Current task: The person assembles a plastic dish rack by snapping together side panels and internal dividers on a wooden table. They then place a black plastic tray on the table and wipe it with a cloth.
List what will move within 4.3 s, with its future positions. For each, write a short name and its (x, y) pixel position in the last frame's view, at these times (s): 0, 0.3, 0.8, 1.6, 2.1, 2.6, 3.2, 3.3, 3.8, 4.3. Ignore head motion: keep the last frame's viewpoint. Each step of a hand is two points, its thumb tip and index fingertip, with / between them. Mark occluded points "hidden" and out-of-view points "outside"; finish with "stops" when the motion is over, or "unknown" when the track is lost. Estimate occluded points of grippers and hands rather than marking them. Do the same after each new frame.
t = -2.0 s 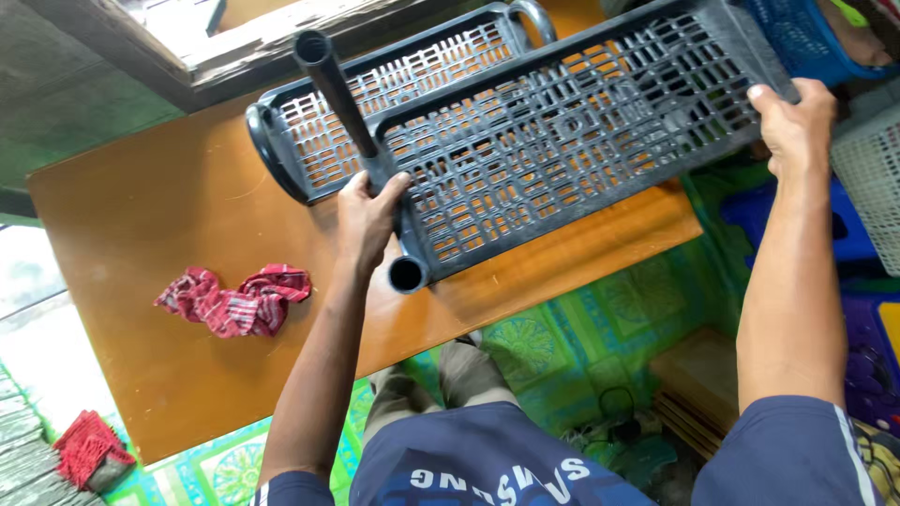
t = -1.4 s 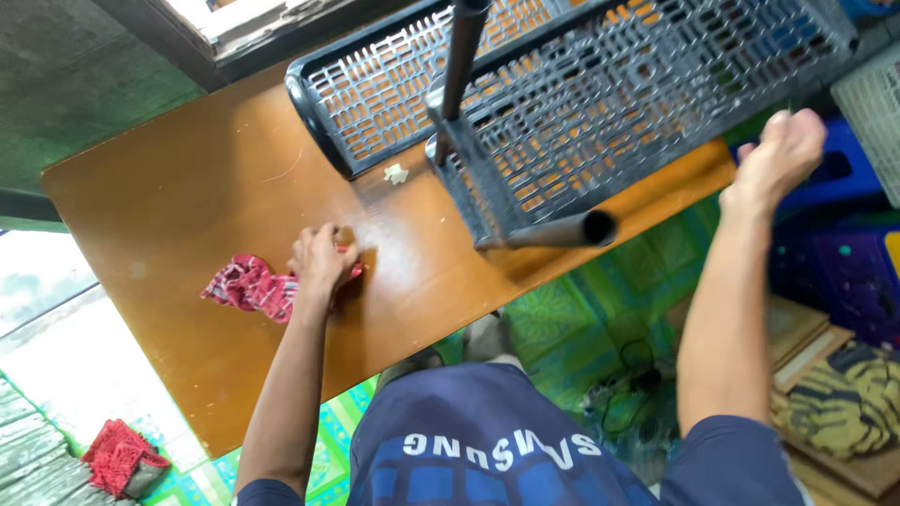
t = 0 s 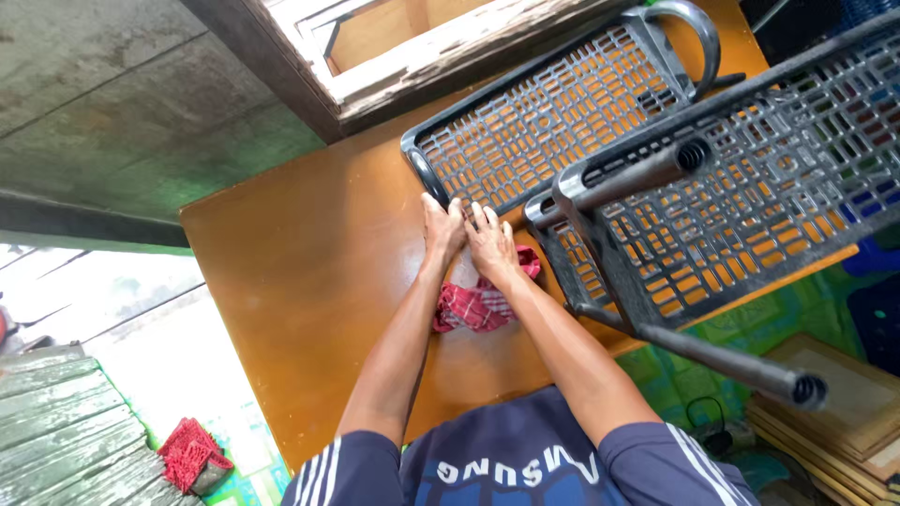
black perforated plastic tray: (546, 124) (546, 124) (546, 124) (546, 124) (546, 124) (546, 124) (546, 124) (546, 124) (546, 124) (473, 153)
red checkered cloth: (478, 302) (478, 302) (478, 302) (478, 302) (478, 302) (488, 277) (494, 289) (495, 289) (504, 294) (504, 294)
curved black plastic handle: (426, 177) (434, 189) (436, 185) (440, 204) (462, 174) (430, 202) (342, 253) (355, 261) (437, 245) (455, 261)
left hand: (457, 200)/(444, 199) (449, 174)/(445, 185) (446, 170)/(444, 184) (427, 198)/(450, 208) (443, 182)/(467, 222) (419, 211)/(439, 220) (335, 262)/(359, 266) (348, 269)/(372, 274) (428, 265)/(446, 277) (403, 240)/(378, 222)
right hand: (472, 240)/(462, 218) (472, 237)/(463, 222) (468, 241)/(463, 209) (473, 225)/(485, 225) (468, 246)/(481, 231) (472, 303)/(480, 280) (489, 313)/(501, 288) (490, 313)/(502, 287) (465, 309)/(465, 285) (480, 314)/(475, 303)

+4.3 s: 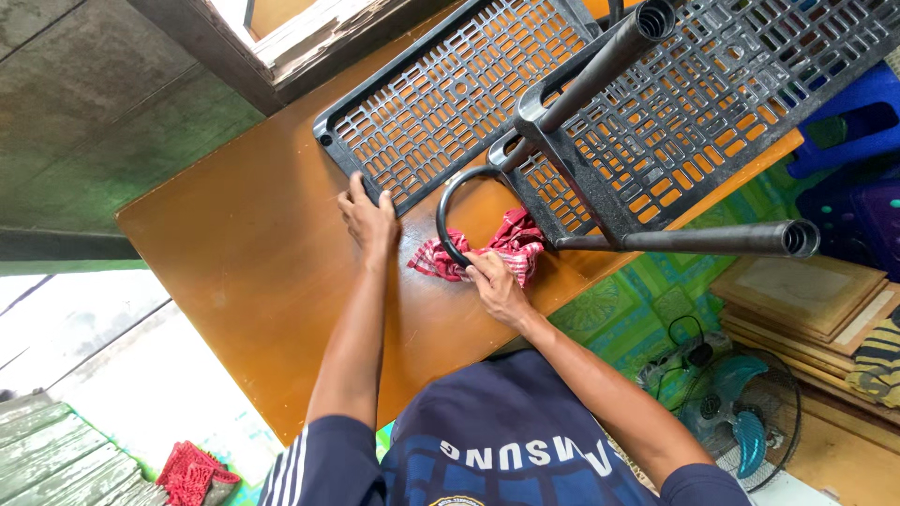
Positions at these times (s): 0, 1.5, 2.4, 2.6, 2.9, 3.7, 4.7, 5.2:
black perforated plastic tray: (458, 90) (380, 198) (349, 221) stops
curved black plastic handle: (443, 214) (507, 128) (510, 115) stops
curved black plastic handle: (616, 8) (616, 8) (462, 126) (457, 125) (451, 143) (451, 140) (459, 153) (472, 126)
left hand: (386, 193)/(357, 175) (413, 258)/(379, 225) (456, 214)/(461, 175) (459, 199)/(458, 176) (467, 195)/(453, 165) (468, 199)/(460, 170) (478, 188)/(425, 134) (472, 168)/(438, 124)
right hand: (472, 269)/(466, 257) (509, 193)/(512, 178) (475, 166)/(494, 142) (464, 154)/(477, 150) (452, 157)/(464, 173) (434, 149)/(441, 153) (447, 146)/(453, 151) (467, 143)/(475, 152)

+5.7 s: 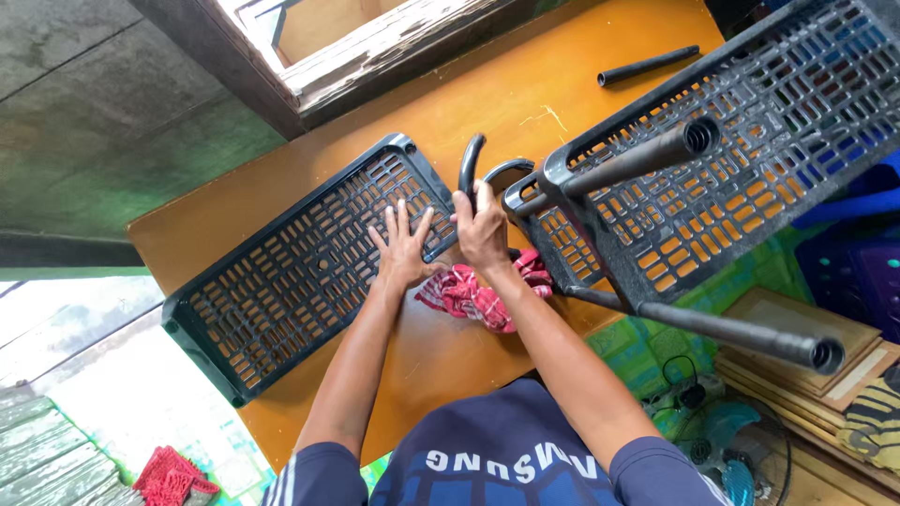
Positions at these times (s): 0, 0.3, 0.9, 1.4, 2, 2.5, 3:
black perforated plastic tray: (322, 264) (331, 248) (298, 251) (292, 218) stops
curved black plastic handle: (502, 167) (502, 167) (502, 167) (502, 167) (413, 217) (390, 300) (400, 333)
curved black plastic handle: (467, 171) (484, 186) (482, 200) (510, 184) (481, 199) (440, 246) (430, 256)
left hand: (441, 272)/(427, 212) (446, 211)/(424, 172) (358, 274)/(384, 232) (487, 200)/(472, 184) (407, 230)/(411, 221) (421, 301)/(400, 260) (424, 306)/(406, 249)
right hand: (459, 191)/(464, 186) (471, 206)/(480, 196) (468, 217)/(482, 197) (497, 211)/(511, 194) (478, 218)/(474, 208) (436, 257)/(436, 268) (457, 268)/(459, 262)

